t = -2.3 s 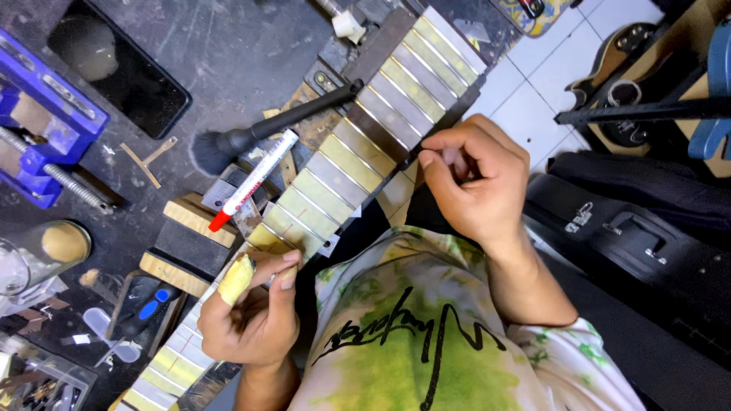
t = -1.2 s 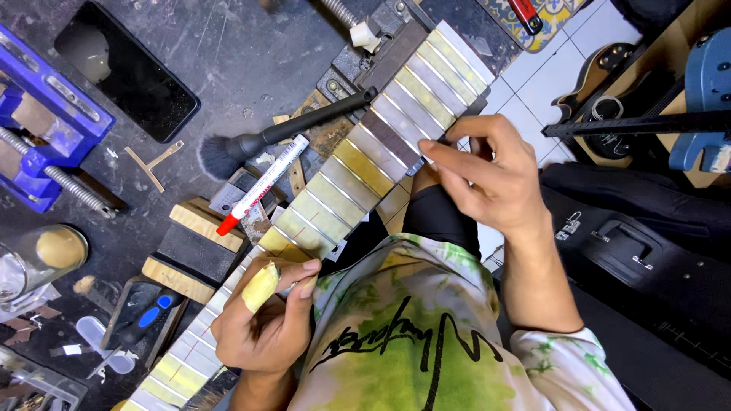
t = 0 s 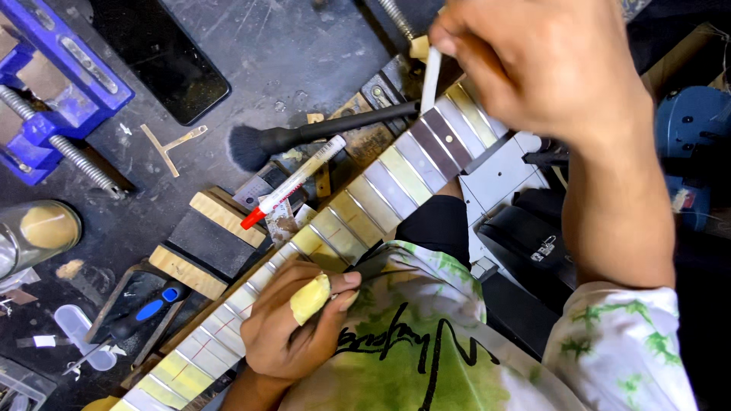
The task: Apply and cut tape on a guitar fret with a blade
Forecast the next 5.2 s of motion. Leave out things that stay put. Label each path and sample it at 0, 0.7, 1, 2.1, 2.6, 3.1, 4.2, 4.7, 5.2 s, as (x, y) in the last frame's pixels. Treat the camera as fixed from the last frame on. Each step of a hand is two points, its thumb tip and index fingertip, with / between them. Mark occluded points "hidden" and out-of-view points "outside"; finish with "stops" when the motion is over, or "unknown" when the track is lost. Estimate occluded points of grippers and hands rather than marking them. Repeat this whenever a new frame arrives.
white masking tape strip: (431, 78) (394, 25) outside hidden hidden hidden hidden hidden hidden
left hand: (348, 289)/(350, 274) (351, 295)/(348, 280) (350, 297)/(347, 282) (352, 292)/(323, 281) (345, 294)/(310, 277) (349, 283)/(333, 283) (272, 355)/(239, 383) (259, 336)/(213, 363) (263, 326)/(225, 349)

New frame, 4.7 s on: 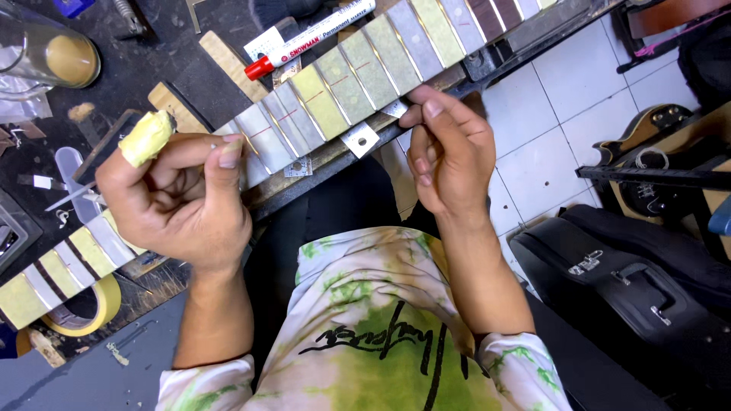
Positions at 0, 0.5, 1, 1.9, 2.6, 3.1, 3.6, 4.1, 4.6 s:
yellow masking tape strip: (392, 55) (392, 55) (392, 55) (390, 56) (395, 60) (392, 43) (371, 11) outside outside
left hand: (224, 140)/(160, 134) (232, 134)/(177, 120) (240, 95)/(198, 51) (270, 97)/(231, 53) (270, 99)/(230, 58) (266, 99)/(215, 41) (263, 113)/(228, 94) (300, 29)/(286, 36) outside
right hand: (430, 106)/(414, 91) (445, 104)/(428, 94) (422, 96)/(418, 97) (411, 100)/(411, 105) (428, 107)/(419, 107) (425, 78)/(416, 79) (427, 5)/(416, 23) unknown

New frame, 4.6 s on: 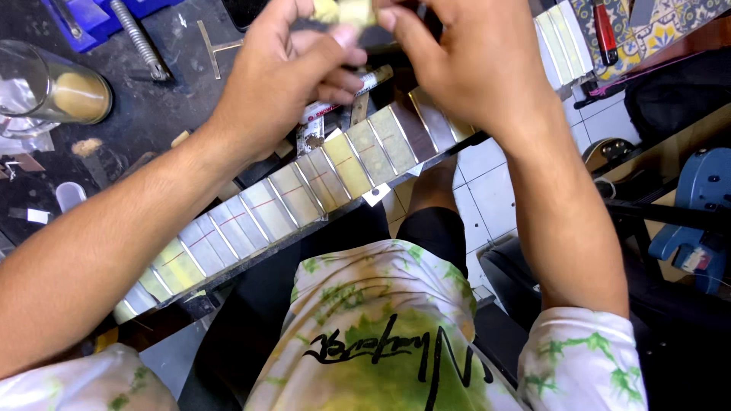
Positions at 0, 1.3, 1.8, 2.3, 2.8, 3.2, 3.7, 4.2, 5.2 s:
yellow masking tape strip: (355, 13) (413, 121) (405, 141) (419, 127) (419, 125) (419, 126) (414, 124) (411, 127) (412, 117)
left hand: (349, 34)/(348, 13) (403, 101)/(391, 63) (407, 106)/(388, 63) (408, 86)/(387, 50) (408, 85)/(386, 51) (411, 94)/(387, 55) (410, 110)/(408, 80) (425, 140)/(403, 75) (431, 155)/(411, 84)
right hand: (389, 10)/(395, 3) (417, 148)/(424, 142) (415, 172)/(426, 159) (441, 156)/(459, 157) (440, 158)/(463, 160) (449, 158)/(463, 157) (482, 174)/(490, 172) (455, 183)/(452, 176) (434, 159)/(421, 175)

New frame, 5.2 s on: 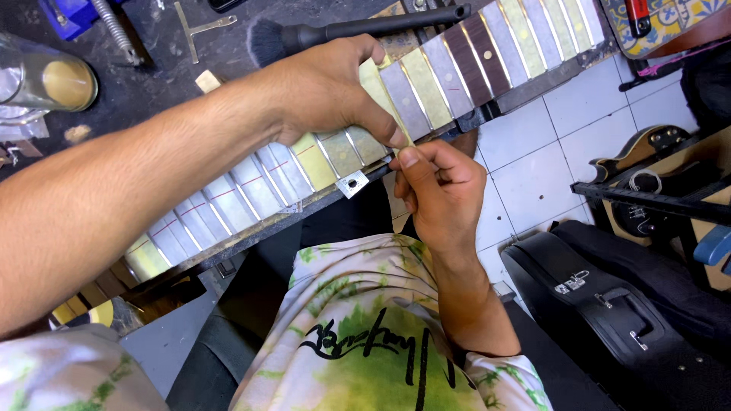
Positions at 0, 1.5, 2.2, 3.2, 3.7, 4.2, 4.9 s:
yellow masking tape strip: (384, 103) (389, 108) (400, 117) (392, 103) (397, 118) (396, 115) (377, 109)
small cutting blade: hidden hidden (413, 104) (366, 94) (391, 138) (420, 170) (408, 153)
left hand: (402, 146)/(389, 66) (370, 68)/(347, 21) (378, 76)/(352, 25) (381, 79)/(359, 23) (376, 78)/(362, 20) (379, 70)/(356, 84) (396, 142)/(372, 14)
right hand: (407, 151)/(394, 168) (597, 29)/(599, 15) (425, 115)/(422, 104) (379, 105)/(372, 108) (403, 153)/(393, 153) (422, 183)/(419, 179) (428, 167)/(417, 158)

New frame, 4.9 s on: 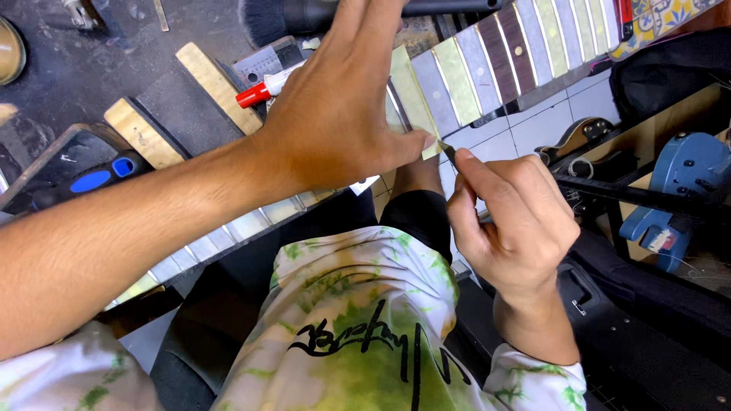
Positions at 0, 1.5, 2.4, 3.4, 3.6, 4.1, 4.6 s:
white masking tape strip: hidden hidden hidden hidden hidden outside (548, 191)
small cutting blade: (447, 150) (456, 131) (458, 126) hidden hidden hidden hidden
left hand: (429, 137)/outside (495, 83)/(447, 27) outside/(296, 15) outside outside outside/(525, 6) (567, 214)/(582, 122)
right hand: (466, 165)/(459, 156) (458, 133)/(467, 125) (463, 128)/(473, 121) (494, 165)/(488, 160) (510, 175)/(504, 170) (566, 183)/(558, 170) (516, 185)/(546, 154)

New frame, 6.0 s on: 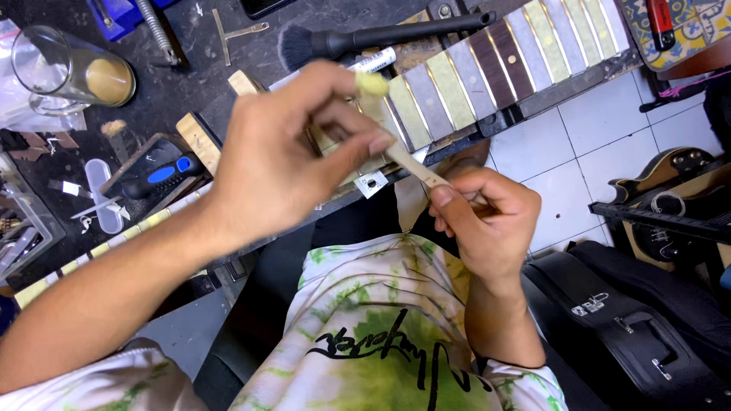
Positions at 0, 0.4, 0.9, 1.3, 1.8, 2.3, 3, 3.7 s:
white masking tape strip: (409, 162) (394, 118) (398, 120) (400, 119) (392, 107) (400, 115) (399, 116) (402, 121)
left hand: (386, 139)/(372, 114) (385, 64)/(366, 12) (386, 66)/outside (387, 64)/outside (389, 62)/outside (384, 59)/outside (426, 130)/(387, 11) (388, 57)/outside
right hand: (436, 187)/(438, 201) (417, 159)/(404, 171) (422, 159)/(409, 173) (417, 166)/(411, 174) (518, 105)/(459, 35) outside (424, 168)/(417, 173) (451, 134)/(461, 164)

